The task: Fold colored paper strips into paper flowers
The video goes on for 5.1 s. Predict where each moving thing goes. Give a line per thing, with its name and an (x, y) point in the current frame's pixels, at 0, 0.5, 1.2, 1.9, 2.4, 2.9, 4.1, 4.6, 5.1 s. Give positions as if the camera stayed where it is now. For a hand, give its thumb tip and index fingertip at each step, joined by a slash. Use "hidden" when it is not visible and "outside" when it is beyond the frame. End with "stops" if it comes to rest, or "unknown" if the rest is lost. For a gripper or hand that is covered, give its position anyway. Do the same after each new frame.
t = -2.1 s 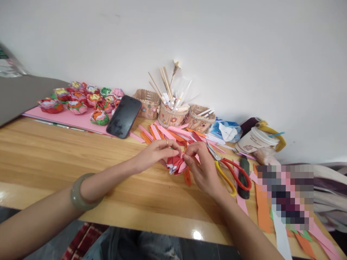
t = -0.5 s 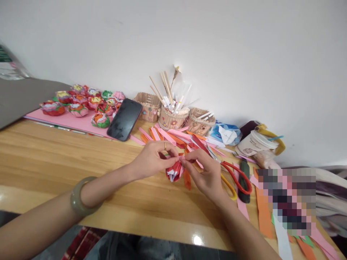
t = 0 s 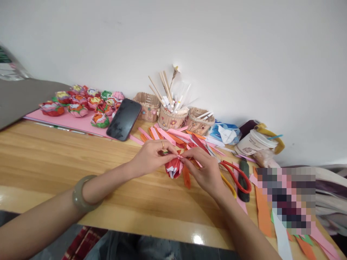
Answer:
pink and red paper flower with green leaves: (175, 167) (174, 167) (177, 160) (176, 153) (176, 154) (180, 155) (170, 158) (167, 167) (168, 175)
left hand: (176, 156)/(177, 157) (175, 156)/(175, 158) (181, 165)/(182, 152) (180, 164)/(178, 151) (187, 164)/(179, 150) (180, 156)/(183, 151) (175, 144)/(175, 147) (178, 153)/(176, 157) (175, 160)/(179, 160)
right hand: (182, 158)/(179, 160) (181, 159)/(180, 161) (186, 162)/(180, 160) (182, 156)/(183, 166) (182, 157)/(184, 167) (181, 155)/(183, 167) (182, 162)/(184, 171) (182, 163)/(175, 158) (170, 166)/(167, 160)

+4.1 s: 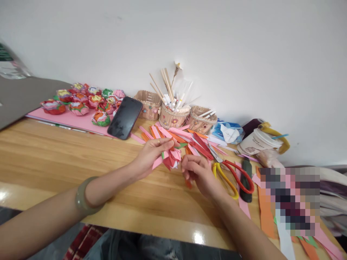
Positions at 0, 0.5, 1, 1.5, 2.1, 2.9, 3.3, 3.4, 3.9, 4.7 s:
pink and red paper flower with green leaves: (171, 157) (168, 167) (169, 174) (173, 170) (174, 170) (168, 170) (170, 167) (170, 167) (172, 167) (177, 155)
left hand: (176, 143)/(177, 146) (180, 152)/(177, 156) (176, 159)/(181, 159) (179, 153)/(177, 156) (181, 157)/(177, 158) (178, 160)/(173, 160) (173, 158)/(174, 158) (173, 157)/(176, 157) (173, 156)/(175, 158) (179, 150)/(180, 146)
right hand: (183, 162)/(185, 171) (184, 162)/(177, 157) (172, 166)/(168, 159) (175, 158)/(181, 162) (179, 158)/(183, 159) (175, 162)/(177, 163) (178, 161)/(176, 161) (180, 160)/(177, 161) (181, 160)/(176, 159) (188, 153)/(184, 153)

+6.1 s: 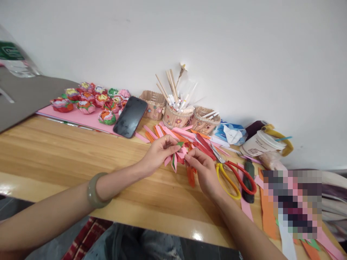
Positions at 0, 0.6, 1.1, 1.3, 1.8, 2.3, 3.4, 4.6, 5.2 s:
pink and red paper flower with green leaves: (178, 155) (174, 156) (183, 157) (187, 155) (188, 154) (190, 158) (191, 158) (182, 165) (181, 167)
left hand: (182, 147)/(176, 147) (178, 142)/(175, 143) (178, 140)/(180, 147) (185, 150)/(184, 144) (183, 155)/(188, 154) (182, 160)/(192, 160) (185, 161)/(190, 163) (184, 154)/(188, 157) (179, 152)/(181, 157)
right hand: (184, 156)/(187, 163) (200, 154)/(198, 153) (181, 163)/(181, 147) (182, 161)/(184, 146) (190, 161)/(187, 150) (192, 162)/(191, 157) (194, 162)/(194, 160) (190, 160)/(191, 163) (184, 158)/(186, 162)

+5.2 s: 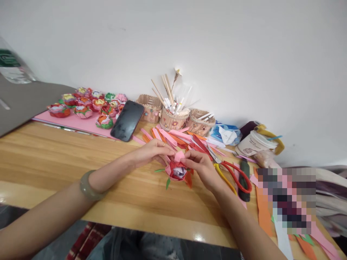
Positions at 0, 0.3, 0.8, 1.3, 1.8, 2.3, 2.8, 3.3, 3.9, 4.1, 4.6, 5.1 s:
pink and red paper flower with green leaves: (177, 168) (173, 167) (172, 168) (174, 165) (177, 150) (177, 157) (173, 155) (171, 151) (173, 166) (176, 163) (181, 161) (181, 161)
left hand: (175, 154)/(177, 158) (178, 159)/(177, 159) (177, 157)/(174, 160) (177, 145)/(180, 150) (183, 161)/(186, 146) (180, 154)/(185, 152) (174, 146)/(178, 151) (172, 137)/(177, 146) (175, 140)/(178, 163) (182, 152)/(183, 158) (181, 157)/(187, 152) (178, 156)/(185, 153)
right hand: (180, 159)/(182, 163) (178, 159)/(177, 160) (178, 159)/(177, 160) (188, 162)/(182, 164) (193, 155)/(189, 153) (178, 156)/(180, 163) (175, 157)/(179, 166) (189, 154)/(188, 157) (176, 161)/(175, 154) (180, 159)/(178, 152) (186, 160)/(184, 156) (184, 159)/(183, 151)

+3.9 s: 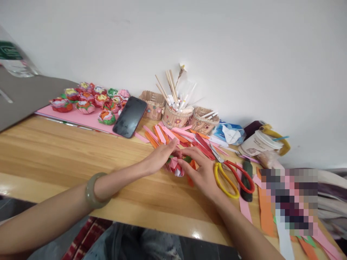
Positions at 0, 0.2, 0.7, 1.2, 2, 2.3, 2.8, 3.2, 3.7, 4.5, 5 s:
pink and red paper flower with green leaves: (176, 165) (179, 161) (185, 159) (185, 160) (182, 159) (182, 159) (182, 168) (179, 167) (179, 166) (182, 162) (179, 153)
left hand: (179, 138)/(181, 161) (186, 150)/(186, 157) (184, 155)/(191, 150) (182, 154)/(188, 152) (181, 153)/(185, 152) (180, 154)/(182, 156) (186, 157)/(184, 157) (184, 156)/(181, 155) (182, 157)/(180, 156) (182, 162)/(188, 149) (186, 159)/(185, 148)
right hand: (180, 159)/(178, 152) (184, 157)/(181, 150) (190, 159)/(188, 155) (187, 157)/(186, 149) (186, 155)/(185, 150) (185, 156)/(185, 151) (186, 154)/(188, 158) (185, 156)/(185, 159) (184, 157)/(183, 158) (192, 158)/(188, 161) (183, 155)/(184, 161)

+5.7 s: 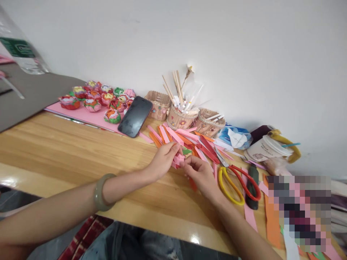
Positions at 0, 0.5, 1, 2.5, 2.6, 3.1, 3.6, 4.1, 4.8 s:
pink and red paper flower with green leaves: (179, 158) (177, 156) (179, 160) (184, 168) (184, 168) (183, 166) (186, 170) (184, 172) (184, 164)
left hand: (180, 144)/(179, 155) (178, 137)/(181, 148) (170, 129)/(181, 150) (188, 161)/(189, 158) (187, 161)/(190, 158) (186, 158)/(189, 154) (190, 159)/(185, 160) (184, 161)/(182, 159) (190, 169)/(196, 154)
right hand: (179, 161)/(184, 170) (188, 160)/(190, 168) (177, 169)/(187, 146) (190, 157)/(187, 155) (190, 158)/(186, 155) (191, 157)/(186, 152) (192, 158)/(193, 160) (189, 161)/(188, 162) (196, 163)/(192, 164)

